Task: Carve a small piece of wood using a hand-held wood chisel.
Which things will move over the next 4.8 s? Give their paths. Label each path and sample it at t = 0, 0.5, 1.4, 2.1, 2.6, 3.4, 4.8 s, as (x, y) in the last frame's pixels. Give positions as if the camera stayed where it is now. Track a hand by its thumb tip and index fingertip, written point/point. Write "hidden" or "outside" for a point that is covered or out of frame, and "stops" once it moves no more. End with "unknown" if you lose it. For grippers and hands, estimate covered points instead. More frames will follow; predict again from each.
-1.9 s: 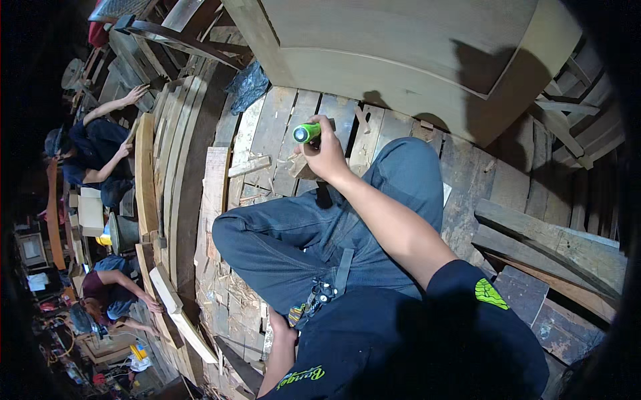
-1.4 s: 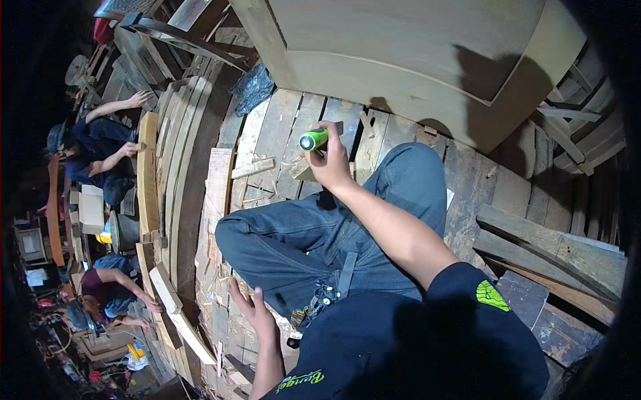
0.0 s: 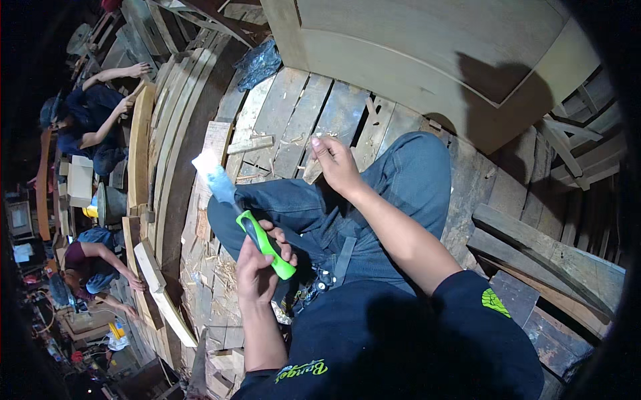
green-handled wood chisel: (243, 216) (280, 219) (312, 220) (312, 222) (311, 221) (311, 220) (313, 214)
left hand: (266, 248)/(268, 221) (291, 240)/(296, 231) (320, 240)/(322, 237) (318, 243)/(319, 242) (318, 241)/(320, 241) (318, 241)/(320, 238) (322, 235)/(322, 233)
right hand: (310, 142)/(314, 153) (335, 124)/(332, 123) (333, 132)/(332, 129) (329, 137)/(329, 134) (328, 136)/(328, 134) (329, 136)/(330, 134) (324, 137)/(327, 134)

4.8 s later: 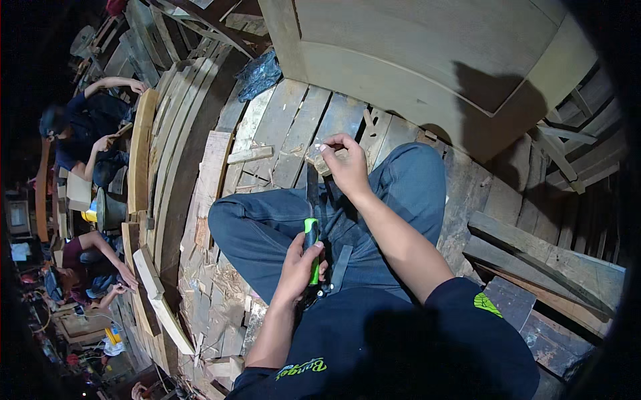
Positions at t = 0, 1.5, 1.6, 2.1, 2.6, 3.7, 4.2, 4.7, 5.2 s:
green-handled wood chisel: (311, 222) (322, 196) (320, 198) (336, 201) (331, 201) (330, 198) (319, 197) stops
small notched wood block: (322, 160) (322, 160) (322, 160) (322, 160) (322, 160) (326, 172) (324, 173) (320, 176) (320, 177)
left hand: (321, 243)/(320, 241) (331, 212)/(328, 203) (328, 211)/(324, 202) (335, 213)/(331, 207) (333, 212)/(328, 205) (332, 209)/(327, 204) (325, 203)/(326, 207) stops
right hand: (323, 147)/(326, 144) (350, 151)/(354, 143) (351, 173)/(353, 150) (362, 179)/(354, 158) (363, 179)/(358, 158) (362, 177)/(356, 157) (362, 181)/(354, 161) (358, 192)/(350, 171) (360, 190)/(350, 170)

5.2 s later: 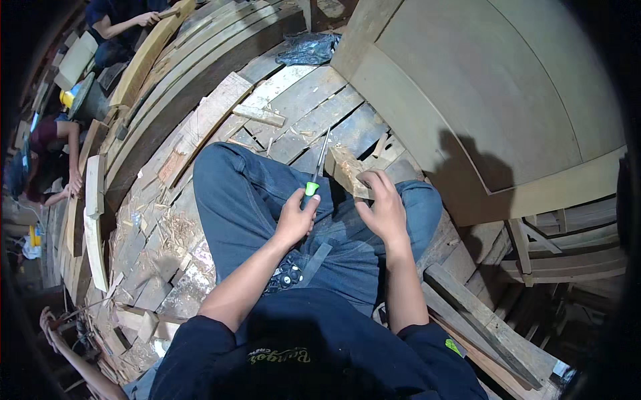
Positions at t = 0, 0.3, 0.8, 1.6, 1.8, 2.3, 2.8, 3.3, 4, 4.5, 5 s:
green-handled wood chisel: (312, 186) (312, 186) (311, 186) (310, 187) (310, 187) (311, 187) (329, 206) (298, 202) (273, 158) (234, 178) (191, 225)
small notched wood block: (348, 171) (347, 171) (347, 171) (349, 173) (349, 173) (348, 172) (353, 169) (355, 167) (342, 151) (299, 155) (303, 156)
left hand: (319, 196)/(316, 197) (318, 196)/(315, 196) (319, 196)/(316, 197) (318, 196)/(315, 197) (318, 196)/(315, 197) (316, 197)/(315, 198) (327, 238)/(331, 201) (312, 258)/(301, 204) (272, 156)/(270, 117) (203, 161)/(227, 140) (165, 222)/(182, 195)
right hand: (362, 199)/(364, 178) (362, 199)/(364, 178) (361, 201)/(362, 178) (362, 200)/(363, 177) (362, 199)/(363, 176) (361, 196)/(363, 176) (362, 196)/(366, 173) (354, 192)/(363, 163) (346, 128)/(347, 124) (289, 171)/(281, 151) (271, 156)/(264, 142)

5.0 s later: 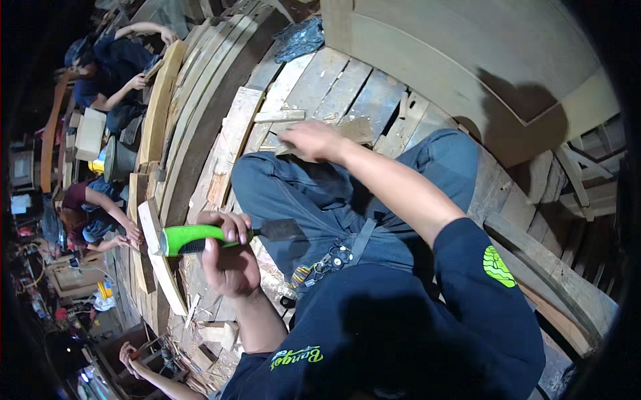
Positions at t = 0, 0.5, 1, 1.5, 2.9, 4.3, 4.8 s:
green-handled wood chisel: (228, 235) (269, 197) (330, 176) (361, 189) (356, 195) (361, 181) (361, 191)
small notched wood block: (329, 139) (381, 147) (378, 152) (380, 151) stops
left hand: (205, 239)/(214, 213) (263, 189)/(257, 192) (338, 192)/(320, 190) (384, 214)/(365, 217) (375, 220)/(358, 224) (378, 206)/(364, 208) (380, 213)/(364, 218)
right hand: (298, 150)/(288, 138) (384, 176)/(380, 147) (375, 194)/(383, 162) (380, 192)/(388, 160) stops

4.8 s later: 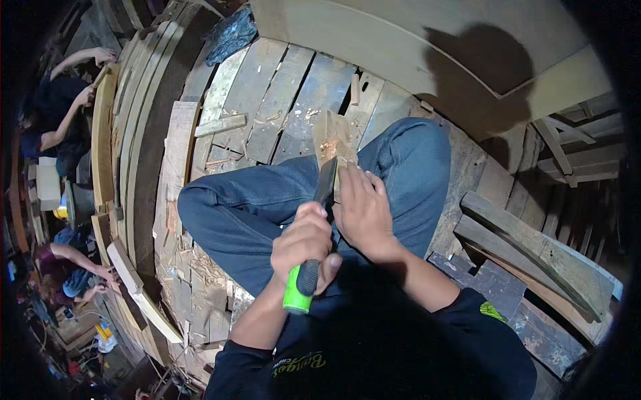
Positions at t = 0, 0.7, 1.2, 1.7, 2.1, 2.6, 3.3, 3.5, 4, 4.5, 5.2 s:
green-handled wood chisel: (314, 222) (312, 207) (310, 203) (321, 212) (308, 190) (318, 202) (304, 180) (325, 200) (329, 194) (294, 193) (298, 187)
left hand: (339, 245)/(322, 252) (338, 223)/(323, 229) (341, 219)/(327, 226) (346, 219)/(329, 224) (336, 195)/(322, 201) (343, 208)/(327, 214) (335, 183)/(320, 190) (351, 204)/(335, 208) (355, 200)/(339, 202) (310, 176)/(307, 182) (321, 176)/(310, 181)

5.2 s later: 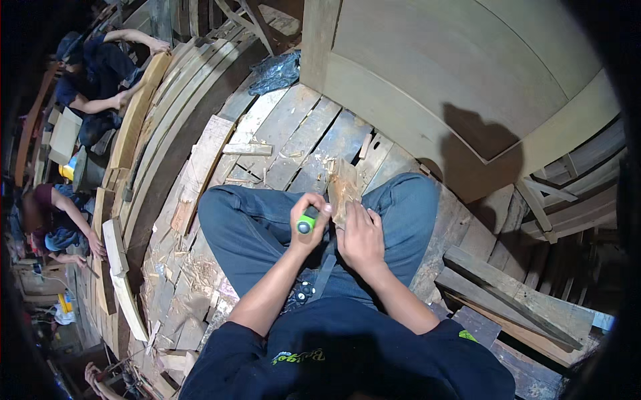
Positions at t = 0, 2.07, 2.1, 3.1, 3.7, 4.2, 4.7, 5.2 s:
green-handled wood chisel: (311, 212) hidden hidden (322, 209) (320, 199) (324, 218) (319, 212) (309, 225)

